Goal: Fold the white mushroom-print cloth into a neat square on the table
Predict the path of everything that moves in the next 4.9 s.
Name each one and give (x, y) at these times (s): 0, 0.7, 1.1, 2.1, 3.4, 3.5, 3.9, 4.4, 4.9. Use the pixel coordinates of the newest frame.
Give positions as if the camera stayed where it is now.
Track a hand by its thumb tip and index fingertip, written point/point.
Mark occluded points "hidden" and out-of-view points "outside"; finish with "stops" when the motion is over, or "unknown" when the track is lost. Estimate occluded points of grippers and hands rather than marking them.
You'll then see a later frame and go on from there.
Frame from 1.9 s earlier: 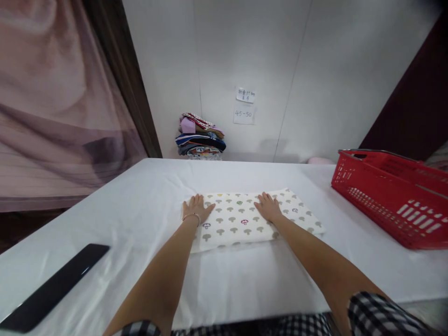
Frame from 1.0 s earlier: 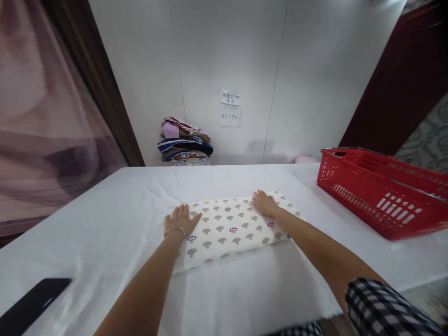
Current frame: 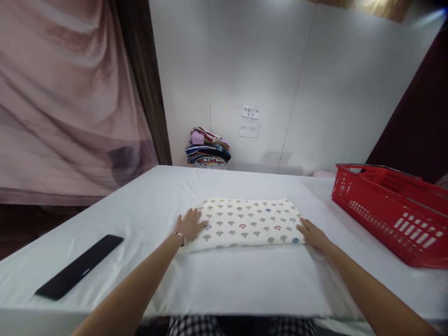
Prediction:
left hand: (206, 220)/(202, 212) (190, 230)/(184, 224) (195, 223)/(191, 228) (199, 218)/(196, 220) (194, 218)/(187, 223) stops
right hand: (298, 226)/(297, 220) (272, 237)/(269, 226) (262, 246)/(260, 233) (262, 244)/(260, 231) (262, 243)/(260, 232) (264, 241)/(261, 232) (304, 235)/(300, 231) (274, 210)/(274, 203) (278, 208)/(279, 204)

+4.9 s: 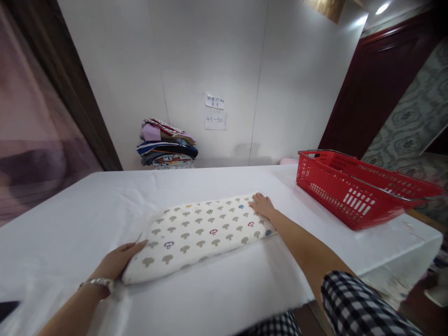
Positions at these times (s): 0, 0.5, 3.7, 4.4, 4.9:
white mushroom-print cloth: (206, 230) (215, 228) (254, 214) (249, 212) (245, 212)
left hand: (148, 244)/(141, 245) (149, 243)/(144, 247) (243, 227)/(240, 217) (242, 239)/(244, 221) (220, 229)/(224, 217)
right hand: (251, 203)/(252, 199) (217, 213)/(219, 202) (272, 203)/(263, 207) (270, 206)/(273, 197) (264, 215)/(268, 210)

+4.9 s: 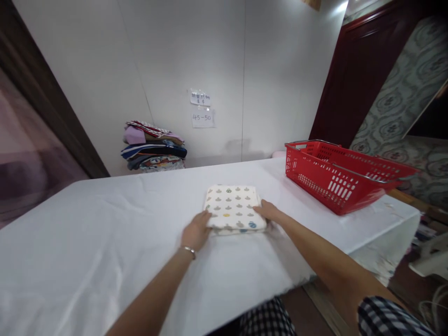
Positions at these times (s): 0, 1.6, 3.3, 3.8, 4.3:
white mushroom-print cloth: (233, 208) (215, 210) (209, 222) (209, 219) (203, 213)
left hand: (208, 228)/(212, 215) (208, 223)/(213, 215) (182, 232)/(177, 239) (188, 206)/(183, 208) (177, 220)/(172, 218)
right hand: (252, 209)/(257, 204) (238, 189)/(237, 197) (235, 215)/(241, 207) (225, 196)/(231, 186) unknown

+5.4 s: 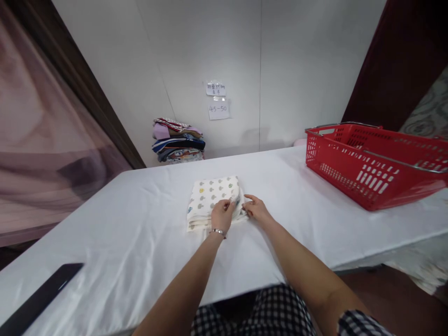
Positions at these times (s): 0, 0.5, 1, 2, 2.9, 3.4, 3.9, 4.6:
left hand: (234, 205)/(233, 206) (238, 219)/(242, 212) (196, 225)/(198, 220) (192, 221)/(195, 217) (193, 224)/(199, 214) (197, 223)/(202, 220) (197, 228)/(202, 224) (197, 233)/(204, 225)
right hand: (242, 205)/(243, 197) (241, 203)/(244, 195) (242, 209)/(242, 198) (239, 215)/(233, 210) (236, 216)/(234, 213) (236, 215)/(231, 211) (237, 216)/(234, 216) (236, 225)/(229, 219)

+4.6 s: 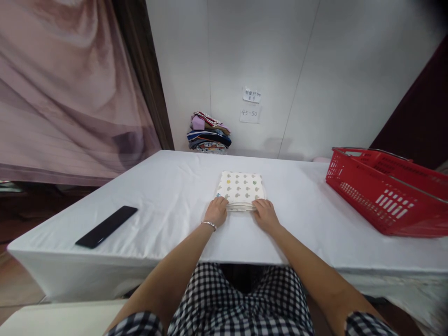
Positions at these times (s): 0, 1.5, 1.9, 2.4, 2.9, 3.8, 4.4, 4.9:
left hand: (223, 210)/(229, 205) (228, 200)/(231, 202) (230, 208)/(231, 206) (228, 208)/(230, 206) (229, 193)/(230, 188) (229, 199)/(228, 191) stops
right hand: (256, 211)/(251, 205) (250, 201)/(249, 204) (248, 209)/(246, 207) (234, 194)/(231, 190) (229, 200)/(229, 192) (243, 183)/(247, 178) (221, 183)/(223, 177) (257, 194)/(258, 187)

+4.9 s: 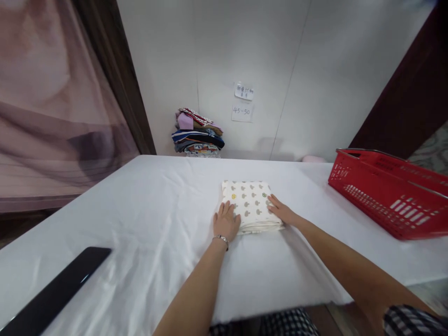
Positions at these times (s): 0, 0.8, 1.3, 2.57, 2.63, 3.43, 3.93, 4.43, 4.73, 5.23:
left hand: (238, 216)/(235, 206) (250, 224)/(248, 216) (248, 221)/(247, 218) (231, 208)/(230, 206) (228, 208)/(227, 205) (228, 213)/(225, 206) stops
right hand: (269, 207)/(267, 198) (284, 210)/(281, 211) (279, 212)/(283, 217) (271, 202)/(275, 206) (270, 201)/(275, 206) (275, 202)/(275, 210) (248, 203)/(247, 193) (225, 193)/(225, 185) (222, 195)/(222, 186) (257, 229)/(253, 215)

